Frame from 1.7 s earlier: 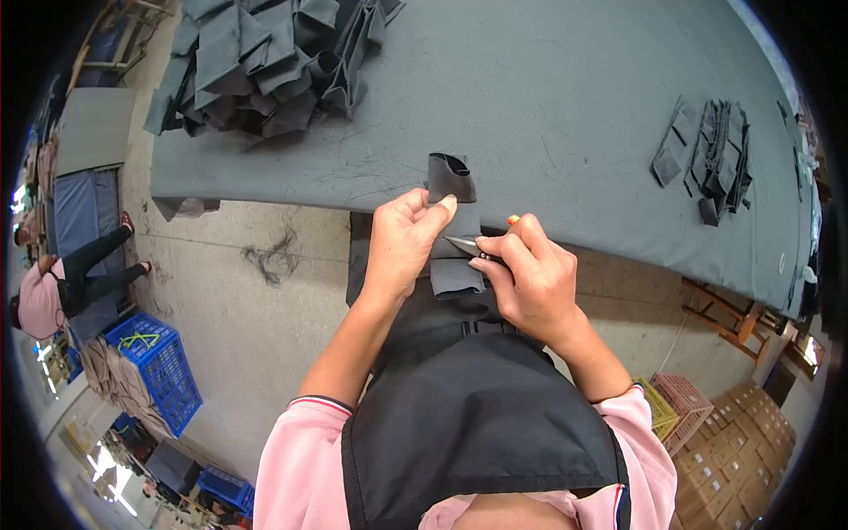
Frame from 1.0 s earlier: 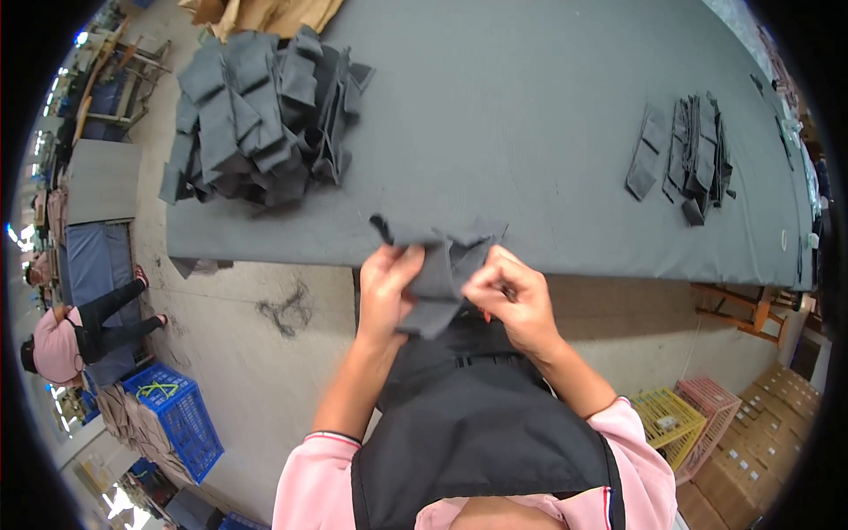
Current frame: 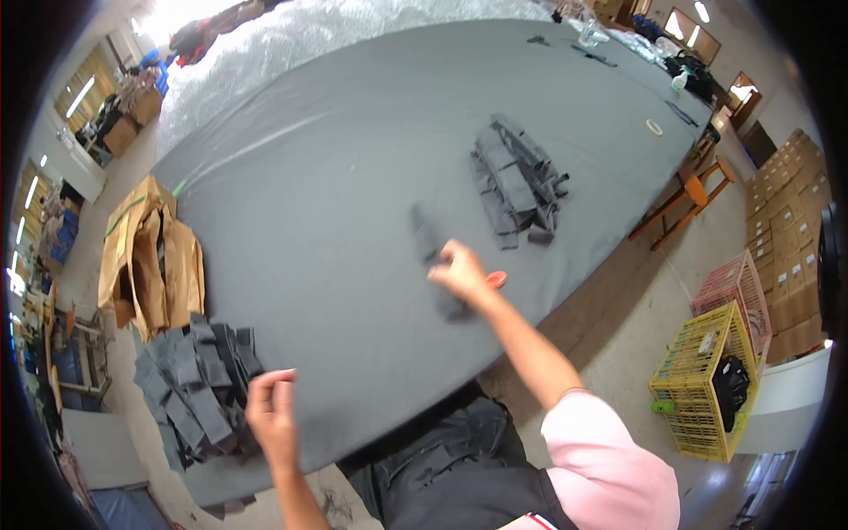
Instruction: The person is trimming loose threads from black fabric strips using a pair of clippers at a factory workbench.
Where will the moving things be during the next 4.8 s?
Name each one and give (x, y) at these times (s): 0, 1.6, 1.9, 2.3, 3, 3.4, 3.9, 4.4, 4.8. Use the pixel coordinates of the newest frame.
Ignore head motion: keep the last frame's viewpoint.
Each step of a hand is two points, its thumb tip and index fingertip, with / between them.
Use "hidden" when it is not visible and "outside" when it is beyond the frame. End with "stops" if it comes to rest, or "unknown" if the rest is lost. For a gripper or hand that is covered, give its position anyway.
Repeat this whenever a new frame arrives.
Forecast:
thread clippers with orange end: (485, 278) (409, 394) (400, 415) (389, 427) (407, 429) (397, 427) (401, 446) (400, 449) (422, 454)
dark fabric strip with loops: (437, 261) (386, 430) (385, 445) (386, 449) (387, 452) (390, 457) (388, 466) (389, 468) (383, 456)
left hand: (283, 383)/(287, 377) (348, 398)/(374, 412) (344, 414)/(370, 426) (350, 415)/(374, 426) (352, 417)/(376, 430) (356, 418)/(381, 431) (359, 422)/(384, 436) (362, 426)/(386, 437) (360, 427)/(379, 431)
right hand: (432, 274)/(442, 260) (404, 416)/(389, 398) (402, 423)/(391, 400) (400, 430)/(383, 419) (409, 434)/(397, 423) (403, 427)/(389, 418) (417, 446)/(400, 439) (417, 448)/(399, 442) (416, 459)/(397, 445)

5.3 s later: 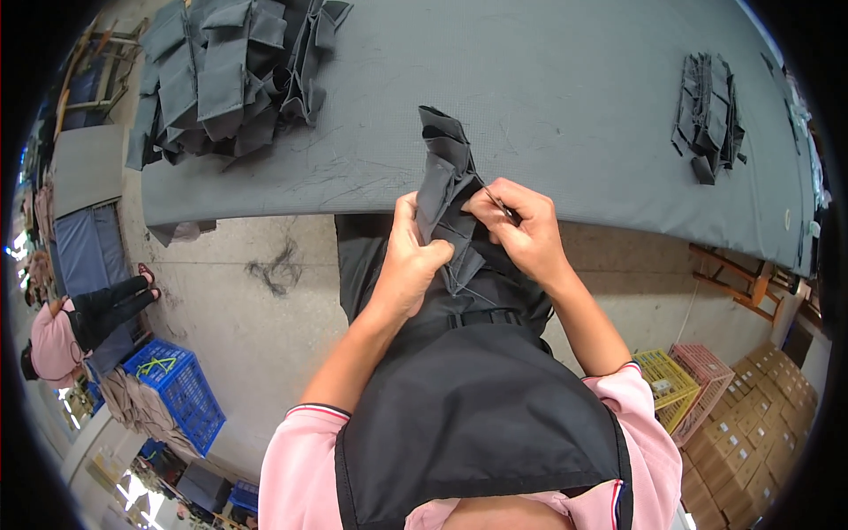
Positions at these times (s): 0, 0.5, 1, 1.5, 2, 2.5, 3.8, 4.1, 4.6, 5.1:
thread clippers with orange end: (505, 211) (481, 231) (477, 226) (475, 228) (470, 228) (471, 228) (509, 221) (471, 242) (451, 261) (448, 265)
dark fabric strip with loops: (448, 199) (427, 179) (430, 173) (427, 174) (427, 174) (429, 176) (411, 174) (399, 176) stops
left hand: (454, 249)/(442, 197) (447, 222)/(416, 183) (448, 218)/(415, 177) (448, 220)/(423, 185) (446, 220)/(419, 186) (448, 221)/(421, 188) (411, 188)/(429, 151) (370, 163)/(420, 145) (362, 167)/(417, 146) (362, 167)/(413, 149)
right hand: (484, 214)/(480, 205) (490, 246)/(490, 217) (496, 246)/(489, 220) (490, 246)/(486, 221) (486, 246)/(481, 222) (491, 246)/(486, 221) (495, 228)/(507, 201) (458, 256)/(461, 228) (454, 267)/(457, 241) (456, 274)/(457, 254)

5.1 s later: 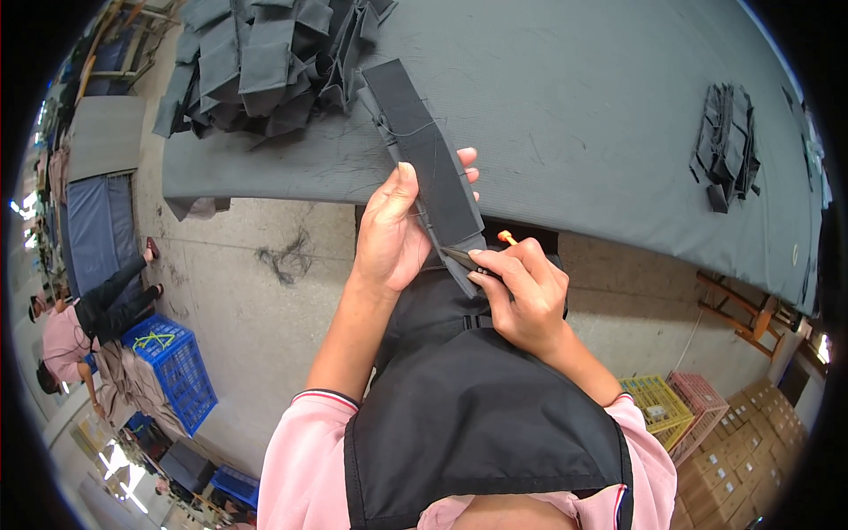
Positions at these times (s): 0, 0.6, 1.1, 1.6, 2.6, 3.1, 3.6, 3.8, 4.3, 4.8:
thread clippers with orange end: (472, 264) (485, 233) (516, 236) (514, 238) (466, 256) (474, 260) (488, 247) (490, 262) (523, 205) (528, 219)
dark fabric strip with loops: (428, 170) (438, 171) (436, 172) (447, 189) (461, 207) (453, 204) (457, 197) (454, 208) (462, 211) (469, 212)
left hand: (398, 158)/(448, 147) (416, 179)/(464, 168) (408, 182)/(442, 182) (421, 185)/(449, 181) (458, 209)/(497, 202) (441, 196)/(476, 198) (427, 193)/(459, 200) (449, 197)/(469, 197) (466, 208)/(474, 200) (477, 212)/(475, 200)
right hand: (478, 273)/(482, 253) (479, 240)/(486, 214) (511, 244)/(521, 221) (507, 245)/(516, 223) (462, 264)/(467, 236) (471, 264)/(476, 240) (460, 253)/(478, 205) (470, 274)/(474, 227) (517, 212)/(524, 189) (523, 221)/(527, 200)

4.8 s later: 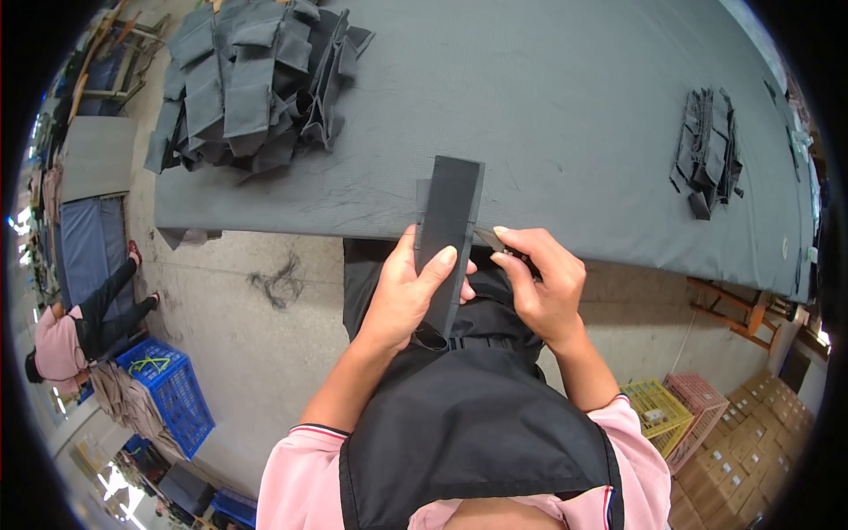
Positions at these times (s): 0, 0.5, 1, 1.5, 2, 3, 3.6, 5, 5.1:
thread clippers with orange end: (504, 248) (477, 242) (521, 215) (518, 231) (523, 229) (524, 237) (526, 242) (494, 246) (489, 242)
dark fabric strip with loops: (447, 244) (452, 250) (464, 261) (449, 266) (452, 236) (447, 241) (450, 241) (443, 257) (449, 257)
left hand: (454, 245)/(453, 231) (459, 261)/(456, 238) (472, 274)/(467, 213) (451, 231)/(468, 197) (464, 253)/(468, 202) (455, 264)/(475, 218) (457, 263)/(478, 221) (454, 246)/(458, 227) (450, 241)/(462, 230)
right hand: (499, 249)/(502, 230) (481, 251)/(481, 228) (489, 220)/(489, 210) (502, 230)/(517, 209) (512, 230)/(524, 211) (521, 245)/(532, 226) (520, 246)/(532, 233) (489, 248)/(499, 230) (489, 251)/(495, 230)

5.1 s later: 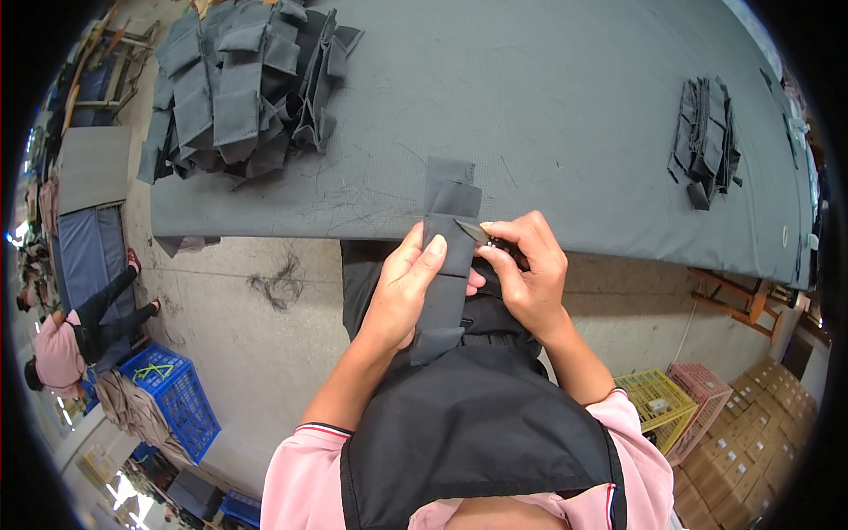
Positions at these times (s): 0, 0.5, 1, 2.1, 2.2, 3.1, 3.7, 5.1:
thread clippers with orange end: (489, 241) (467, 242) (493, 241) (485, 277) (488, 277) (474, 284) (476, 289) (470, 271)
dark fabric strip with loops: (448, 257) (448, 260) (450, 258) (445, 255) (446, 255) (443, 304) (449, 307) (433, 255)
left hand: (449, 242)/(461, 230) (454, 248)/(465, 227) (455, 254)/(460, 227) (459, 261)/(434, 235) (458, 262)/(433, 234) (460, 304)/(468, 276) (461, 317)/(472, 282) (431, 252)/(442, 226)
right hand: (488, 250)/(495, 230) (472, 247)/(473, 229) (488, 247)/(492, 228) (467, 278)/(469, 267) (477, 278)/(471, 263) (483, 294)/(472, 268) (483, 299)/(472, 276) (471, 282)/(471, 259)

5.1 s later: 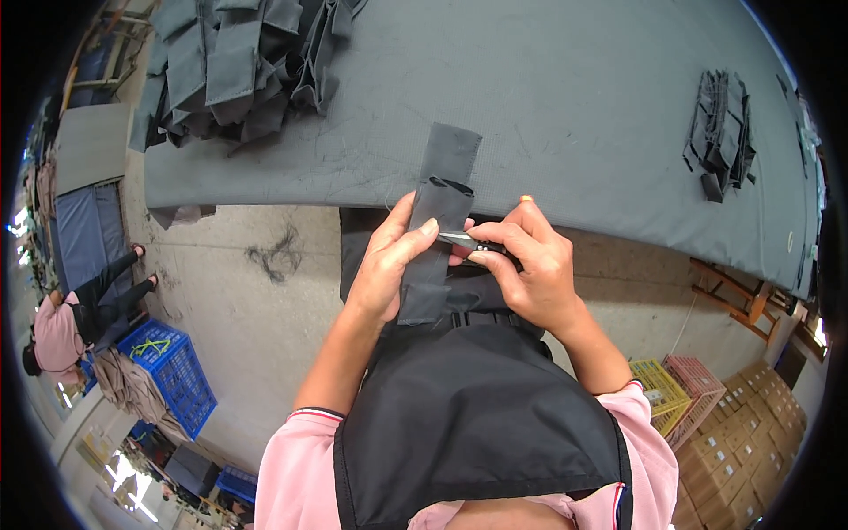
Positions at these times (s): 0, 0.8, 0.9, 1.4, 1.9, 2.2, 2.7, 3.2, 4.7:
thread clippers with orange end: (476, 244) (504, 223) (500, 225) (489, 220) (476, 220) (474, 219) (492, 193) (470, 283) (470, 290)
dark fabric strip with loops: (436, 225) (439, 229) (439, 229) (441, 230) (453, 231) (458, 231) (430, 225) (394, 195) (396, 198)
left hand: (434, 221)/(446, 195) (439, 243)/(450, 209) unknown
right hand: (476, 255)/(477, 230) (493, 229)/(505, 205) (491, 229)/(504, 204) (493, 230)/(503, 208) (484, 233)/(490, 209) (491, 230)/(486, 205) (486, 211)/(491, 194) (468, 289)/(472, 270) (468, 297)/(473, 281)

